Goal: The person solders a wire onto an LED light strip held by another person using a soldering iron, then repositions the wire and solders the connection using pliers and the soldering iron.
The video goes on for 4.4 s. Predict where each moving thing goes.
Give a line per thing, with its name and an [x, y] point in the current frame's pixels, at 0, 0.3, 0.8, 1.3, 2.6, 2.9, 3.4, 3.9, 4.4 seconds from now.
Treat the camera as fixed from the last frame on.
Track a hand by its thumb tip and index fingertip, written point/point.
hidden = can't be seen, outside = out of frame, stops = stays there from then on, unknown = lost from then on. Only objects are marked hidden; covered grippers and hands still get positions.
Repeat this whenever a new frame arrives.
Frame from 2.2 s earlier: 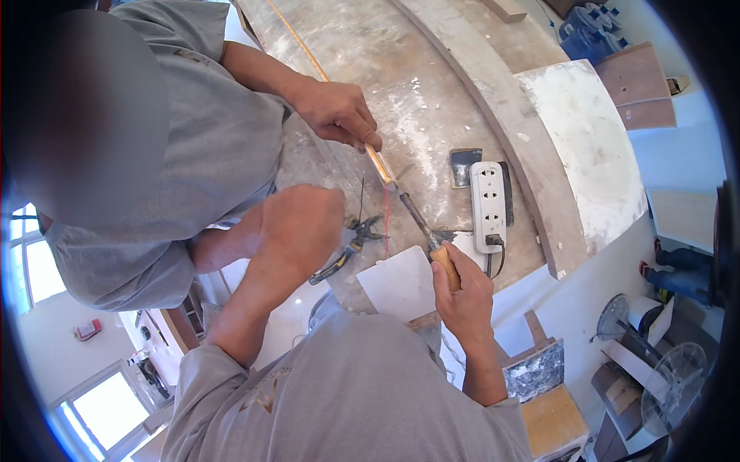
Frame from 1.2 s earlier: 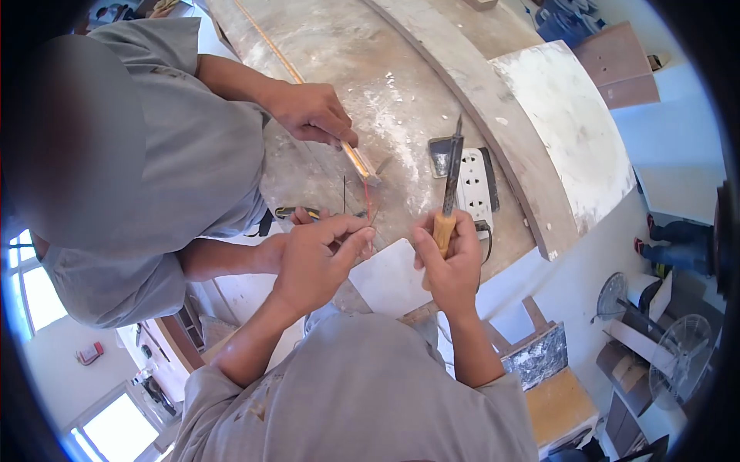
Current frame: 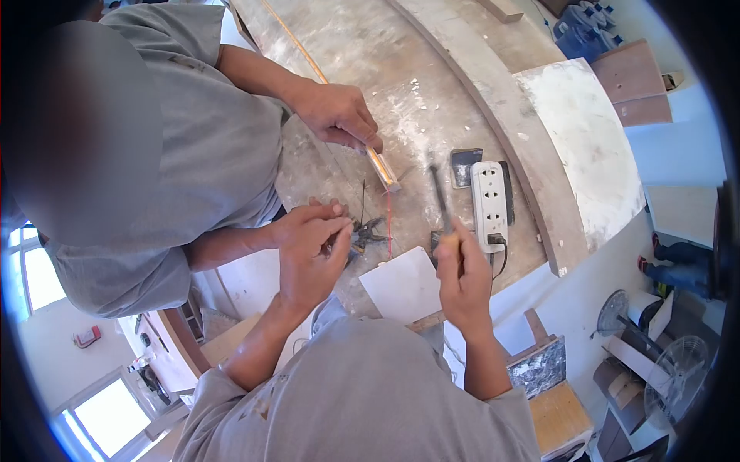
soldering iron with wooden handle: [447, 222] [431, 240] [424, 238] stops
left hand: [349, 233]/[347, 223] [353, 219]/[351, 211] [350, 218]/[348, 213] [351, 219]/[350, 212] [355, 213]/[353, 208] [354, 214]/[352, 209] stops
right hand: [439, 248]/[452, 220] [431, 267]/[444, 234] [427, 263]/[437, 231] stops

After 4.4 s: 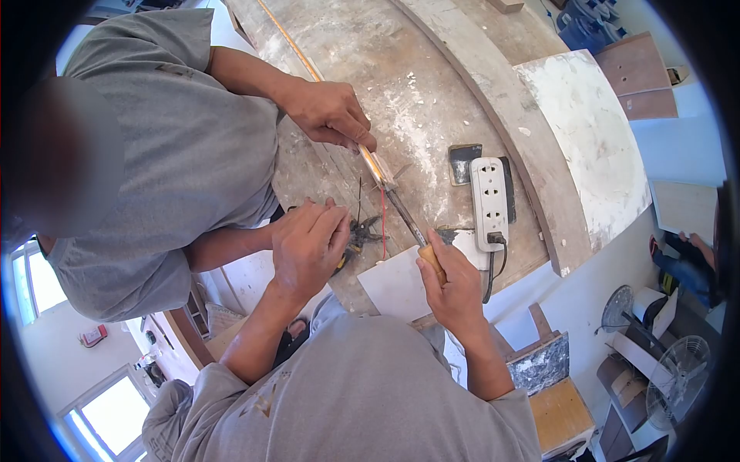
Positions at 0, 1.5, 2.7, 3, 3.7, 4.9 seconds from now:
soldering iron with wooden handle: [420, 238] [438, 236] [480, 237] [492, 243] [458, 241] [428, 239]
short red wire: [384, 224] [384, 224] [417, 187] [406, 241] [408, 254] [380, 228]
left hand: [343, 219]/[342, 214] [335, 220]/[332, 216] [398, 207]/[398, 204] [404, 257]/[402, 258] [401, 270]/[407, 270] [375, 208]/[380, 216]
right hand: [422, 263]/[431, 228] [439, 267]/[452, 232] [469, 261]/[481, 238] [455, 264]/[473, 246] [409, 259]/[437, 241] [427, 269]/[437, 240]

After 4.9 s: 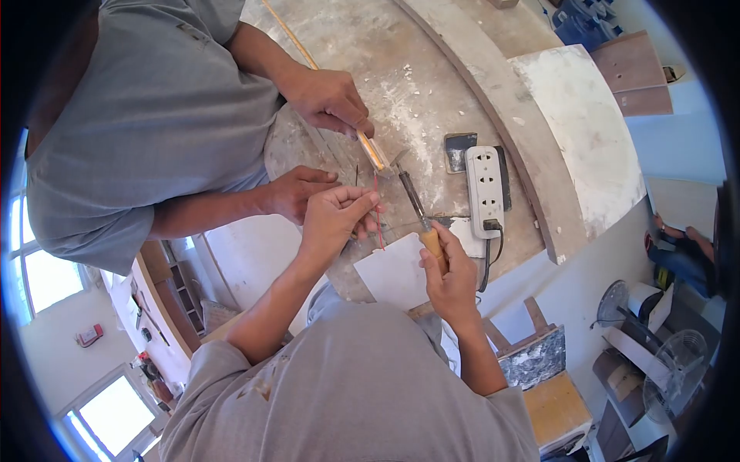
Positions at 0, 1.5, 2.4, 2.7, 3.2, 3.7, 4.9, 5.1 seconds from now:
soldering iron with wooden handle: [425, 224] [416, 226] [426, 229] [442, 213] [450, 208] [423, 201] [413, 225] [413, 224]
short red wire: [378, 213] [381, 205] [375, 221] [402, 254] [406, 253] [392, 246] [380, 202] [380, 202]
left hand: [373, 193]/[377, 201] [375, 190]/[382, 203] [372, 207]/[378, 213] [404, 240]/[408, 247] [402, 254]/[403, 261] [388, 249]/[388, 251] [376, 209]/[377, 215] [375, 208]/[376, 213]
right hand: [425, 254]/[434, 225] [420, 253]/[428, 223] [423, 255]/[431, 229] [414, 238]/[414, 231] [416, 228]/[419, 230] [394, 228]/[398, 225] [417, 249]/[421, 225] [417, 249]/[421, 225]

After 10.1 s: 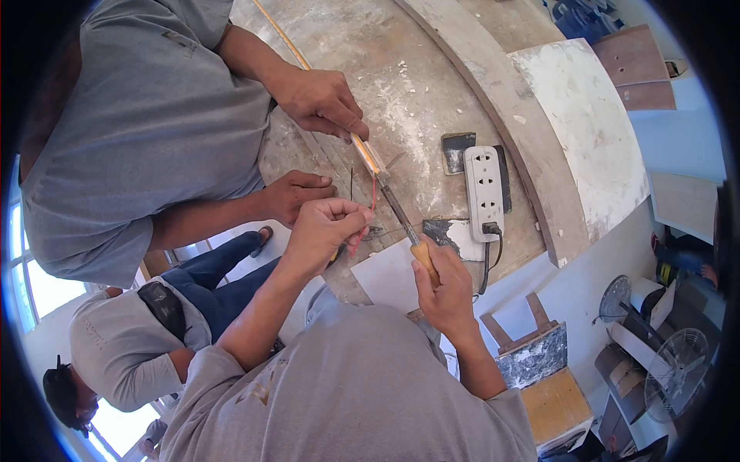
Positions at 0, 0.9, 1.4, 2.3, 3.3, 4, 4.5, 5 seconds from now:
soldering iron with wooden handle: [414, 236] [413, 237] [414, 237] [413, 236] [432, 235] [434, 232] [427, 234] [418, 236]
right hand: [417, 264]/[423, 237] [417, 265]/[423, 236] [417, 264]/[423, 236] [417, 263]/[422, 236] [433, 268]/[442, 235] [434, 264]/[443, 232] [429, 264]/[437, 232] [422, 264]/[430, 234]

